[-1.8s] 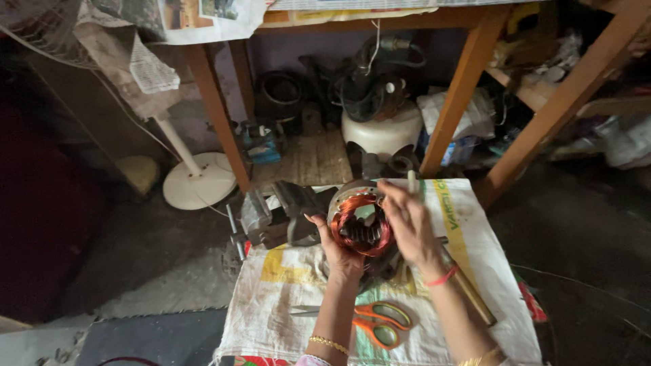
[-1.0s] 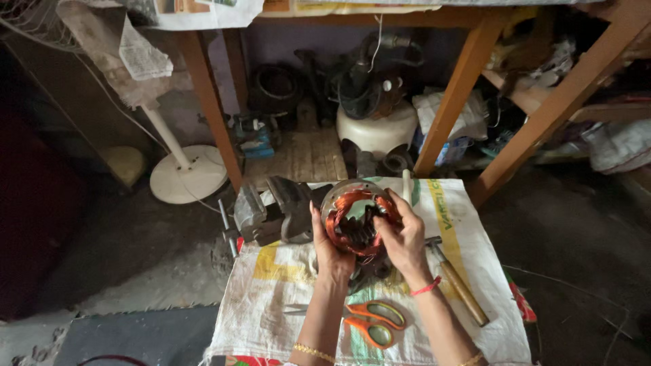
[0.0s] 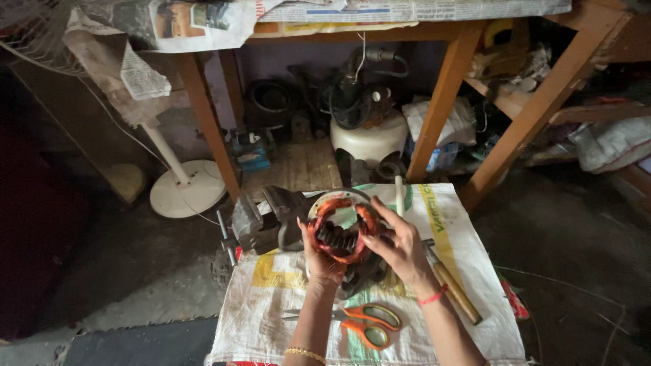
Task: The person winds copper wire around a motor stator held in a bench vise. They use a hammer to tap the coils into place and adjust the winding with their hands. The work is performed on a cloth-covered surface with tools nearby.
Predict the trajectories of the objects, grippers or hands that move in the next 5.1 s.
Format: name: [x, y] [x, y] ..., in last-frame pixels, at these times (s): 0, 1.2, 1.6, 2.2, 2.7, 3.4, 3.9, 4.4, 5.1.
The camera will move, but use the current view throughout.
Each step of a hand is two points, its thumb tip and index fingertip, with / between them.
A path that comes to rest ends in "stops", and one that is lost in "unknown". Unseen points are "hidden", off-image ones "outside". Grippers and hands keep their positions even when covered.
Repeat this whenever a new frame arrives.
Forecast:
motor stator with copper windings: [343, 226] [338, 232] [338, 234] [337, 233] [338, 236] [343, 232] [343, 235] [347, 235] [354, 233]
right hand: [369, 240]/[376, 202] [370, 240]/[366, 224] [370, 234]/[370, 231] [378, 228]/[376, 228] [402, 219]/[400, 217] [365, 206]/[367, 177] [343, 216]/[347, 212] [348, 194]/[352, 197] [354, 188]/[354, 190]

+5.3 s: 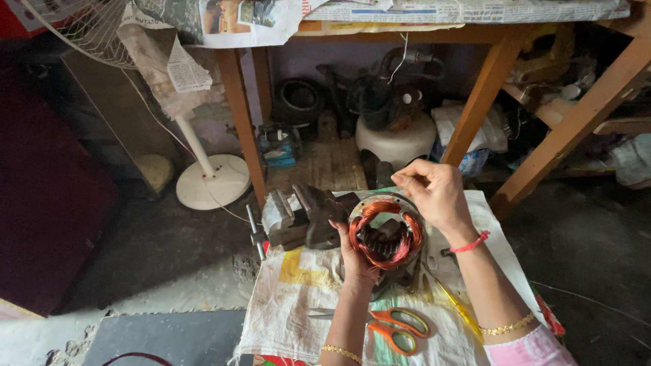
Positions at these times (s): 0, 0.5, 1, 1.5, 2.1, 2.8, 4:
right hand: [397, 177]/[396, 177] [352, 224]/[354, 194] [344, 212]/[349, 212] [353, 215]/[359, 214] [351, 207]/[353, 204] [450, 250]/[449, 257] [423, 258]/[440, 245]

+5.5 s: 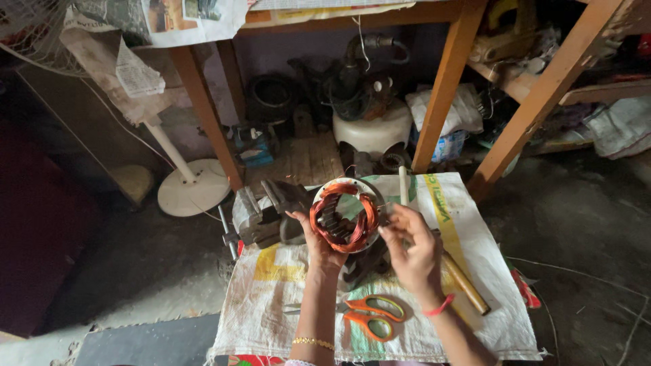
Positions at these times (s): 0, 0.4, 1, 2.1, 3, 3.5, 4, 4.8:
motor stator with copper windings: [347, 215] [343, 217] [343, 224] [352, 224] [355, 225] [347, 223] [350, 218] [349, 224]
left hand: [290, 213]/[333, 194] [288, 216]/[332, 200] [289, 216]/[336, 201] [253, 222]/[296, 191] [369, 204]/[326, 181] [359, 214]/[320, 177] [362, 215]/[326, 180] [356, 208]/[334, 183]
right hand: [382, 228]/[393, 208] [374, 235]/[392, 214] [388, 203]/[371, 200] [369, 200]/[374, 208] [368, 206]/[369, 220] [387, 213]/[389, 208] [344, 256]/[347, 250] [303, 292]/[305, 289]

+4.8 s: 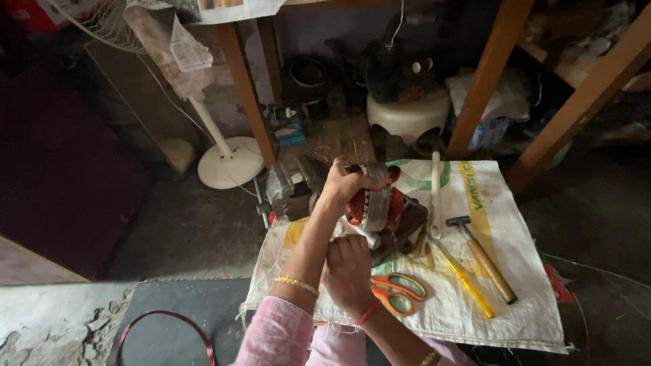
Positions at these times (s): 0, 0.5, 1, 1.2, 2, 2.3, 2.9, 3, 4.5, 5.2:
motor stator with copper windings: [373, 197] [364, 192] stops
left hand: [381, 181]/[361, 157] [366, 171]/[354, 156] [363, 170]/[355, 153] [365, 174]/[355, 150] [361, 172]/[351, 150] [363, 171]/[353, 153] [364, 170]/[357, 156] [365, 170]/[355, 153] [364, 173]/[344, 151] [366, 175]/[354, 151]
right hand: [324, 256]/[326, 253] [292, 279]/[293, 269] [381, 220]/[393, 224] [376, 217]/[384, 219] [387, 225]/[389, 225] [381, 228]/[385, 229] [380, 219]/[382, 223] [382, 218]/[381, 221] [412, 207]/[412, 210] [398, 202]/[381, 185]

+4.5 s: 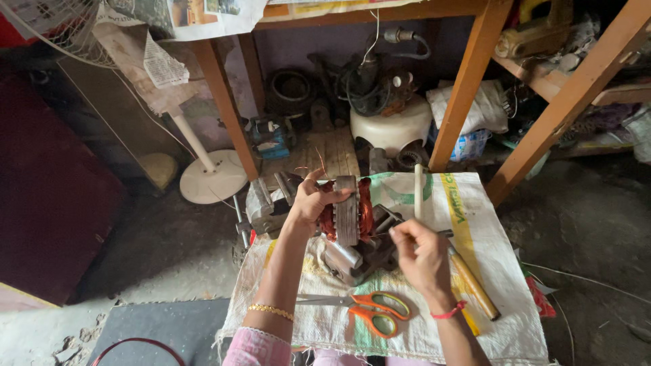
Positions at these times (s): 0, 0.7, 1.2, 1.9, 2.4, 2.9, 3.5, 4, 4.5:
motor stator with copper windings: [346, 209] [346, 212] [346, 212] [345, 212] [344, 213] [348, 217] [355, 222] [354, 217] [356, 225]
left hand: [346, 194]/[327, 172] [349, 197]/[336, 171] [348, 196]/[330, 171] [344, 195]/[329, 173] [344, 196]/[331, 175] [349, 208]/[334, 174] [360, 224]/[339, 169] [341, 236]/[337, 164] [365, 193]/[339, 168]
right hand: [395, 229]/[395, 232] [381, 224]/[363, 208] [374, 223]/[363, 220] [359, 234]/[359, 214] [368, 226]/[369, 221] [392, 200]/[383, 205] [386, 198]/[375, 203] [366, 216]/[368, 212] [349, 237]/[354, 230]

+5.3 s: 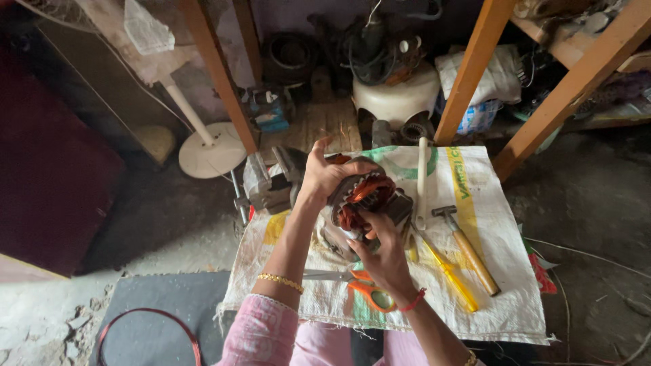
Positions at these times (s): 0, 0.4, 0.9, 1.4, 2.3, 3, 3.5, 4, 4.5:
right hand: [351, 240]/[358, 213] [353, 234]/[352, 215] [393, 226]/[402, 205] [373, 242]/[375, 215] [379, 215]/[380, 210] [395, 210]/[377, 194] [389, 206]/[379, 197] [382, 187]/[388, 176] [392, 186]/[389, 179]

